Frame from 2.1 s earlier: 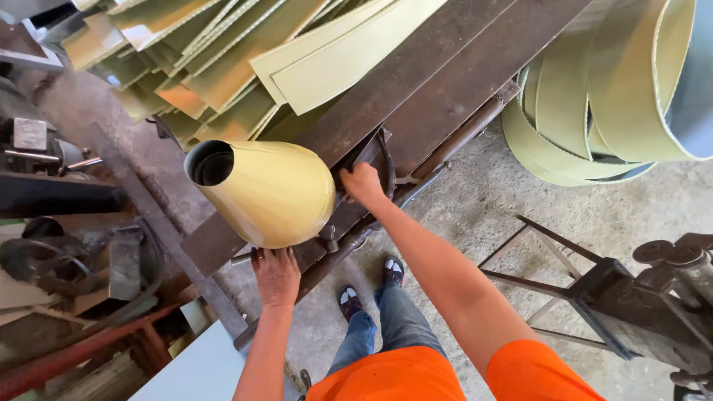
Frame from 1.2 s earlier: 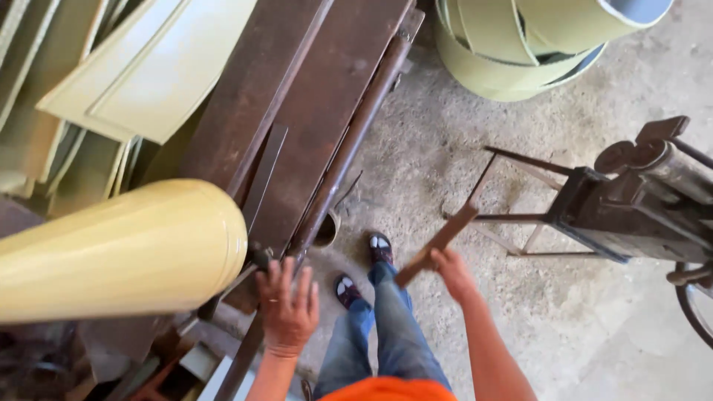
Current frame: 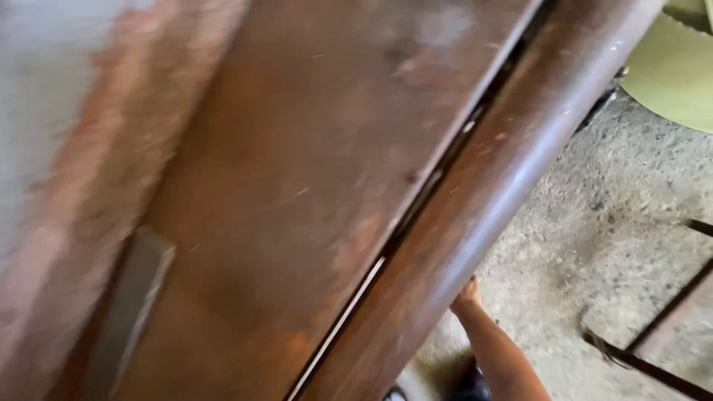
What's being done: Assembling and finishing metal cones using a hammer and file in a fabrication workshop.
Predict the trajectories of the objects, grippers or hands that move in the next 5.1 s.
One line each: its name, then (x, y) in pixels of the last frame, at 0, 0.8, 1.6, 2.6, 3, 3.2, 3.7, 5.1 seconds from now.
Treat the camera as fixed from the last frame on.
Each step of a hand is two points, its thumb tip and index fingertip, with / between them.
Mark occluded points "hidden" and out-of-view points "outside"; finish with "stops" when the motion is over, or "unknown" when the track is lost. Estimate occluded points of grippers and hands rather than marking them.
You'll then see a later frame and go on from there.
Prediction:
left hand: (276, 378)/(259, 354) outside unknown
right hand: (445, 284)/(446, 268) outside unknown

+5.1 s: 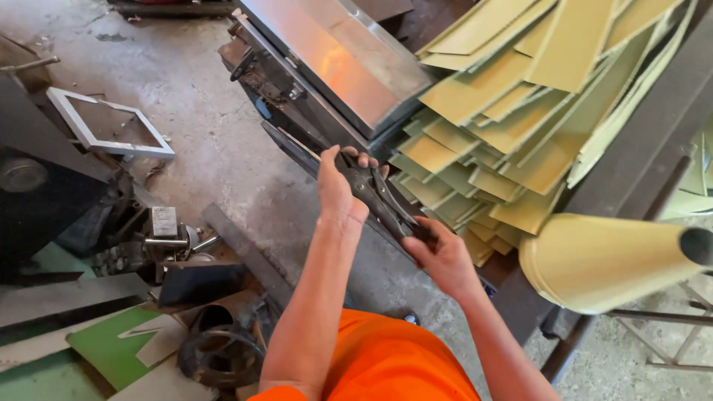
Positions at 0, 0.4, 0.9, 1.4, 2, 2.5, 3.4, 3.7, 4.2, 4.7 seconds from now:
dark locking pliers: (382, 204) (311, 156) (293, 132) (261, 105) (259, 108) (269, 57) hidden hidden hidden hidden
steel toolbox with hinged lid: (332, 69) (332, 69) (332, 69) (332, 69) (348, 76) (351, 33) (349, 1) (354, 4) (361, 8) (357, 23)
left hand: (337, 148)/(350, 157) (276, 99)/(287, 108) (265, 78)/(274, 85) (231, 35)/(254, 41) (273, 118)/(268, 127) (265, 67)/(259, 64) (363, 82)/(374, 64) (343, 89)/(364, 65) (336, 92)/(356, 68) (355, 83)/(366, 71)
right hand: (406, 242)/(411, 222) (368, 204)/(367, 211) (318, 194)/(328, 202) (274, 172)/(302, 140) (355, 124)/(360, 75) (370, 74)/outside (382, 55)/outside (382, 49)/outside (379, 53)/outside (385, 73)/(414, 13)

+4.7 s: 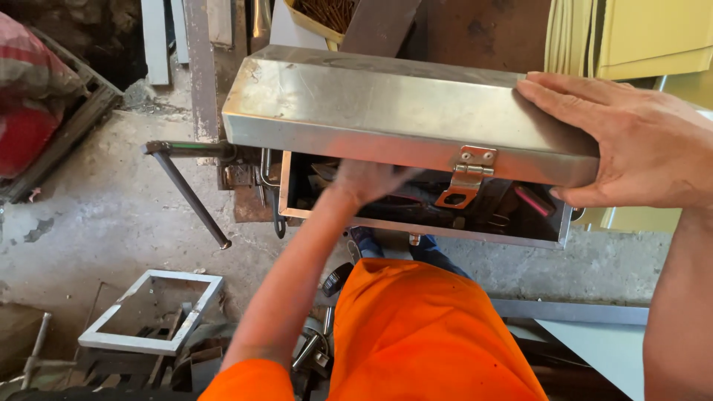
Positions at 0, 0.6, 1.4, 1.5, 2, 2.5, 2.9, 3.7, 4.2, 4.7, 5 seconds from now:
steel toolbox with hinged lid: (426, 139) (429, 129) (393, 141) (387, 133) (402, 126) (433, 113) (444, 124) (450, 140) (445, 131) (435, 143) (449, 152)
left hand: (422, 164)/(408, 133) (386, 203)/(389, 140) (379, 105)/(376, 88) (378, 113)/(375, 97) (368, 96)/(364, 83) (340, 92)/(337, 81) (368, 139)/(350, 104) (365, 133)/(359, 116) (411, 211)/(400, 149) (399, 216)/(412, 151) (397, 212)/(416, 161)
right hand: (563, 191)/(527, 78) (563, 187)/(528, 74) (505, 206)/(457, 92) (492, 212)/(444, 86) (501, 204)/(457, 79) (568, 173)/(540, 39) (590, 176)/(560, 56) (588, 201)/(566, 82) (589, 192)/(578, 71) (579, 202)/(550, 77) (560, 204)/(538, 78)

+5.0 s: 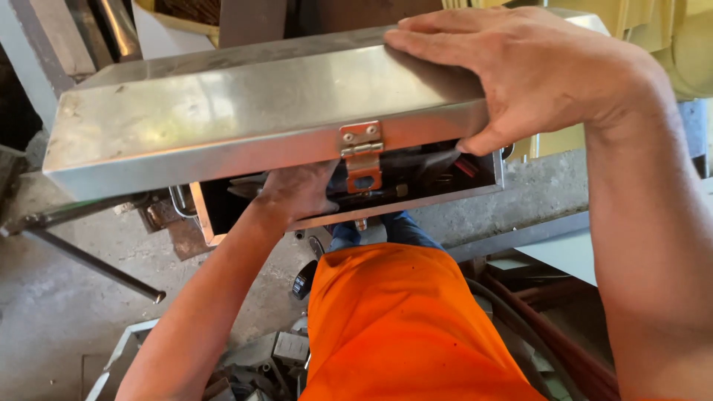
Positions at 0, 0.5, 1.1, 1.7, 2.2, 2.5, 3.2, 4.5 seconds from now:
steel toolbox with hinged lid: (334, 125) (368, 110) (392, 100) (394, 98) (383, 105) (390, 102) (366, 120) (322, 145)
left hand: (336, 199)/(339, 142) (340, 195)/(340, 177) (312, 171)/(297, 141) (299, 143)/(298, 123) (420, 149)/(427, 122) (448, 137)/(452, 112) (429, 160)/(430, 145) (46, 269)/(103, 246)
right hand: (465, 148)/(397, 23) (468, 141)/(397, 17) (468, 134)/(398, 13) (468, 140)/(406, 20) (452, 143)/(377, 26) (458, 144)/(386, 31) (445, 152)/(375, 41) (435, 165)/(367, 56)

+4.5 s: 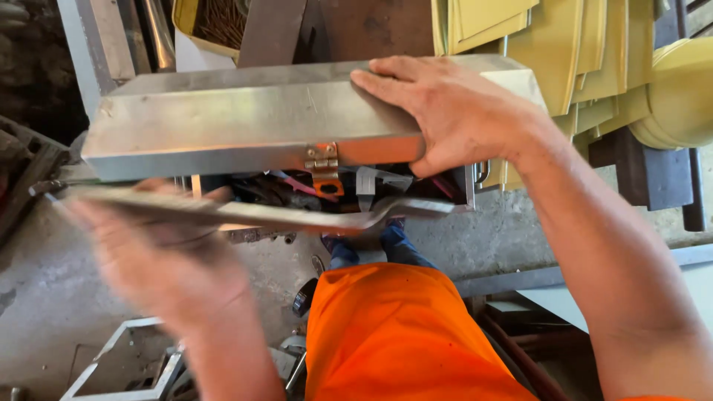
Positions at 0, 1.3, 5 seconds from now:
steel toolbox with hinged lid: (312, 134) (326, 144) (326, 144)
long flat metal bar with bent handle: (267, 214) (415, 253) hidden
left hand: (74, 208)/(120, 200) (297, 264)/(330, 243) outside
right hand: (419, 168)/(360, 68) (473, 290)/(478, 279) unknown

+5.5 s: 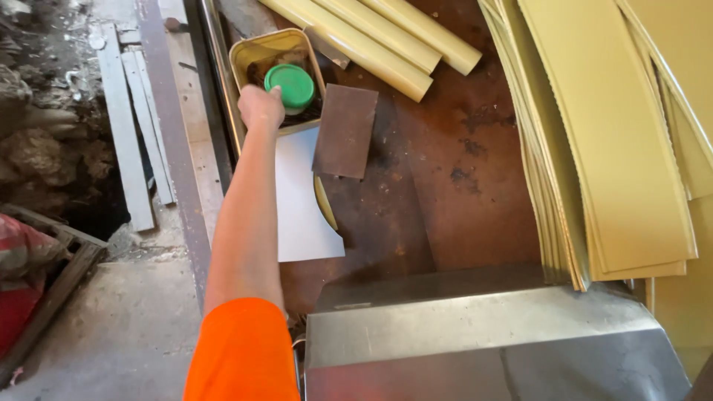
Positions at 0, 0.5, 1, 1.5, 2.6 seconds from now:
steel toolbox with hinged lid: (490, 351) (490, 351) (488, 351) (475, 349) (444, 355)
long flat metal bar with bent handle: hidden (683, 388) outside outside outside
small jar with green lid: (290, 88) (249, 172) stops
left hand: (283, 77)/(270, 86) (257, 310)/(241, 295) outside outside outside/(290, 395)

